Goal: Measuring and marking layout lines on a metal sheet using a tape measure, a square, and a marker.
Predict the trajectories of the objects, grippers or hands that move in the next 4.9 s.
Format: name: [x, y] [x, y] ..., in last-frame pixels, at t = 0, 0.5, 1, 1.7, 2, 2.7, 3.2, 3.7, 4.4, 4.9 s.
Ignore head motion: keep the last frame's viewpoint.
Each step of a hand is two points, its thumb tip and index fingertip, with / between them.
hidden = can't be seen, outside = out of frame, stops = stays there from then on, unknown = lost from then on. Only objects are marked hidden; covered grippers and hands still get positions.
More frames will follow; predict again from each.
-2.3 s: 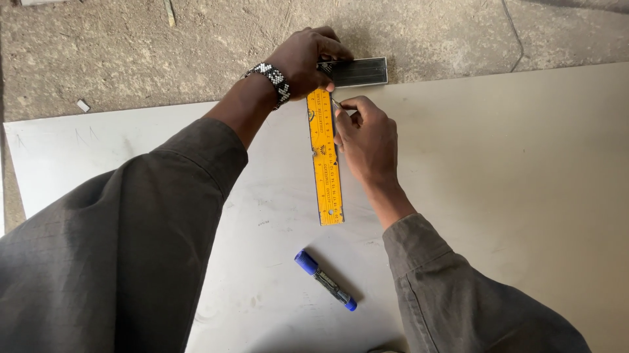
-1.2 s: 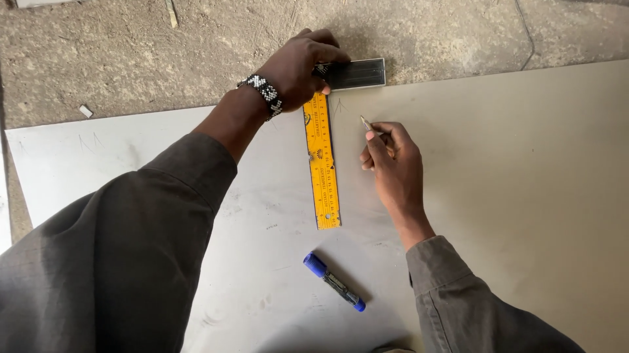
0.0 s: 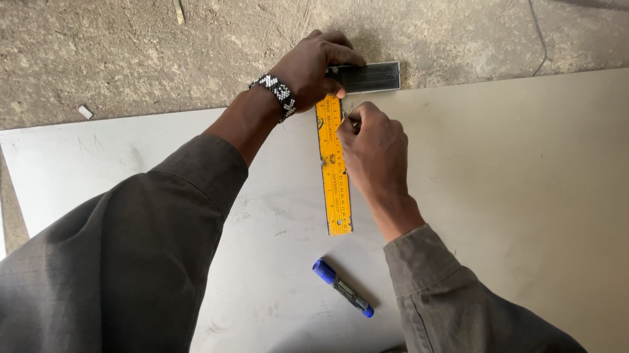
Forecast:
yellow try square with black handle: [332, 150] [331, 151] [328, 145] [307, 149] [288, 156] [318, 149] stops
small metal scriber: [349, 119] [345, 101] [365, 151] [389, 211] [383, 214] [384, 210] [338, 120] [339, 124] [344, 205] [329, 267]
left hand: [342, 91]/[364, 62] [340, 93]/[359, 68] [342, 92]/[360, 62] [327, 91]/[340, 63] [305, 95]/[316, 65] [333, 92]/[346, 61] [332, 90]/[350, 61] [330, 90]/[350, 60] [331, 91]/[349, 63] [337, 99]/[346, 68]
right hand: [344, 116]/[349, 130] [341, 113]/[343, 120] [361, 199]/[370, 217] [390, 226]/[391, 213] [382, 224]/[386, 212] [381, 220]/[384, 210] [337, 124]/[339, 129] [331, 118]/[334, 121] [343, 197]/[345, 210] [330, 274]/[327, 277]

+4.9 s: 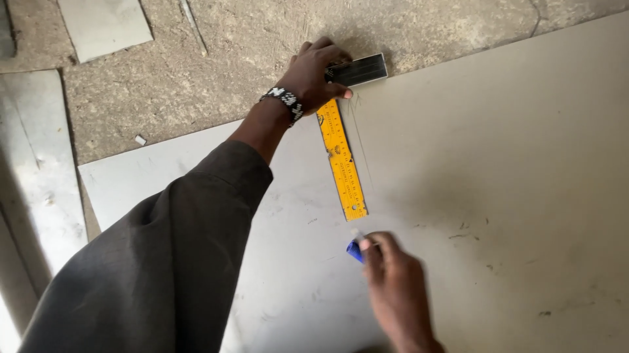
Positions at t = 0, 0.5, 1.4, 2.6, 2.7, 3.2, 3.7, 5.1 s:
yellow try square with black handle: [336, 143] [280, 158] [285, 158] [288, 155] [288, 158] [289, 159] [289, 158] [276, 161]
small metal scriber: [363, 239] [293, 269] [295, 253] [287, 124] [288, 127] [284, 118] [313, 235] [269, 257]
left hand: [347, 92]/[351, 63] [289, 108]/[293, 75] [287, 104]/[296, 75] [290, 102]/[297, 75] [288, 101]/[296, 73] [294, 95]/[299, 75] [288, 97]/[299, 76] [280, 104]/[286, 79]
right hand: [365, 244]/[362, 250] [296, 278]/[290, 263] [298, 258]/[298, 255] [284, 125]/[291, 139] [284, 124]/[290, 133] [283, 120]/[289, 128] [321, 220]/[328, 237] [271, 259]/[271, 268]

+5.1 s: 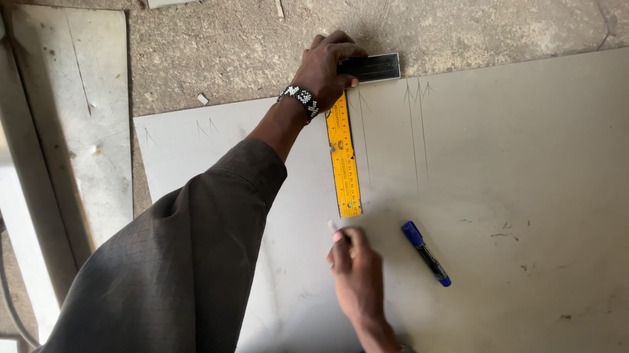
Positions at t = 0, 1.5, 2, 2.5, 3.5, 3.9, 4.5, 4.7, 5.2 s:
yellow try square with black handle: [340, 138] [338, 141] [338, 139] [339, 139] [180, 162] [199, 160] stops
small metal scriber: [336, 230] [353, 127] [352, 126] [369, 228] [290, 253] [296, 251] [199, 161] [186, 138] [183, 134]
left hand: [356, 81]/[368, 55] [354, 82]/[363, 56] [356, 84]/[365, 58] [357, 83]/[367, 57] [195, 114]/[194, 82] [209, 110]/[211, 78] [209, 110]/[209, 80] [212, 109]/[212, 80] [215, 110]/[215, 80]
right hand: [340, 233]/[336, 242] [349, 121]/[352, 126] [349, 135]/[354, 140] [377, 223]/[382, 236] [290, 264]/[296, 252] [296, 262]/[303, 252] [195, 165]/[203, 163] [182, 139]/[190, 145] [180, 133]/[185, 142]

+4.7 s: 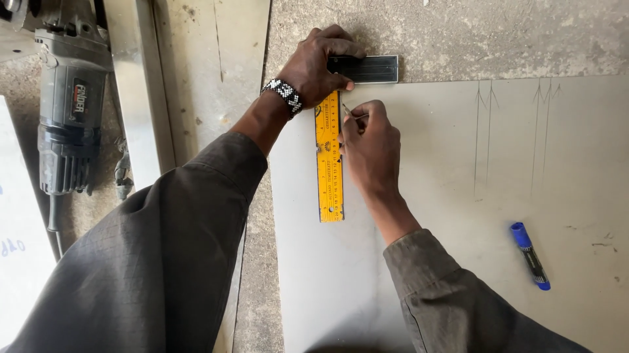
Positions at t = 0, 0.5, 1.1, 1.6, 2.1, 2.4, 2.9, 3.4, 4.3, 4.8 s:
yellow try square with black handle: [328, 138] [330, 139] [329, 138] [329, 140] [330, 139] [322, 139] [313, 138] stops
small metal scriber: [350, 113] [347, 108] [347, 127] [346, 89] [341, 176] [338, 231] [341, 191] [330, 115] stops
left hand: [351, 87]/[363, 56] [353, 88]/[366, 57] [357, 82]/[364, 54] [345, 74]/[365, 57] [346, 72]/[365, 55] [343, 83]/[356, 55] [332, 84]/[347, 56] stops
right hand: [347, 113]/[351, 120] [342, 107]/[348, 117] [346, 124]/[345, 135] [344, 100]/[347, 110] [358, 213]/[360, 224] [343, 232]/[340, 245] [344, 194]/[339, 204] [332, 115]/[330, 126] [325, 106]/[329, 122] [327, 111]/[329, 124]

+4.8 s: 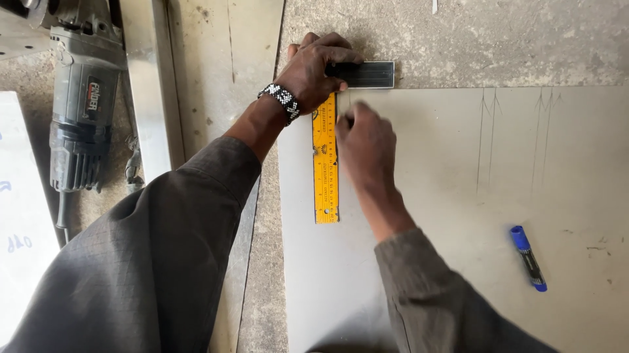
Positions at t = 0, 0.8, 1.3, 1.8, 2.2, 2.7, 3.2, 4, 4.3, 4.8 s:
yellow try square with black handle: [324, 141] [323, 143] [322, 145] [298, 151] [287, 147] [274, 145] [279, 146] [277, 147] stops
small metal scriber: [346, 117] [349, 223] [355, 219] [364, 228] [358, 227] [356, 225] stops
left hand: [342, 90]/[361, 63] [345, 89]/[363, 61] [345, 93]/[356, 63] [318, 93]/[331, 62] [306, 94]/[324, 65] [284, 90]/[300, 60] [295, 93]/[311, 65] [292, 92]/[310, 66] stops
right hand: [340, 115]/[341, 128] [359, 222]/[363, 228] [358, 226]/[355, 214] [366, 232]/[362, 220] [363, 237]/[360, 225] [360, 234]/[356, 222] [359, 233]/[356, 221] stops

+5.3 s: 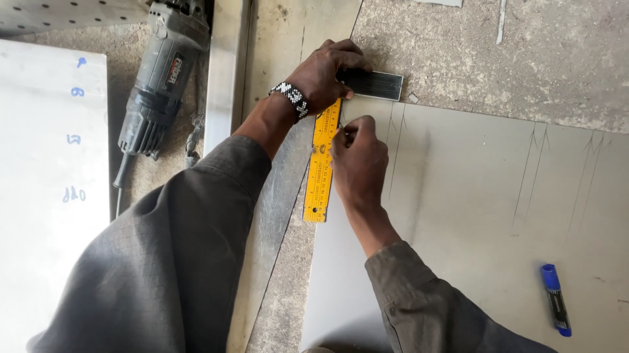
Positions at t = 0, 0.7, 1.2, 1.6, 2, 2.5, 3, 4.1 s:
yellow try square with black handle: [323, 142] [323, 141] [321, 141] [324, 142] [324, 141] [320, 143] [314, 112] [423, 226]
small metal scriber: [345, 131] [344, 126] [345, 119] [345, 122] [351, 178] [358, 247] [360, 247] [533, 250]
blue marker pen: [556, 299] [556, 299] [556, 299] [556, 299] [556, 299] [556, 299] [556, 299] [584, 257]
left hand: [351, 94]/[371, 70] [345, 93]/[369, 68] [351, 85]/[369, 67] [347, 84]/[370, 69] [346, 84]/[368, 69] [349, 102]/[365, 68] [366, 61]/[394, 46] [619, 232]/[586, 220]
right hand: [340, 130]/[345, 136] [338, 116]/[339, 120] [337, 111]/[339, 121] [339, 125]/[341, 138] [334, 172]/[340, 183] [358, 255]/[360, 244] [368, 259]/[365, 248] outside

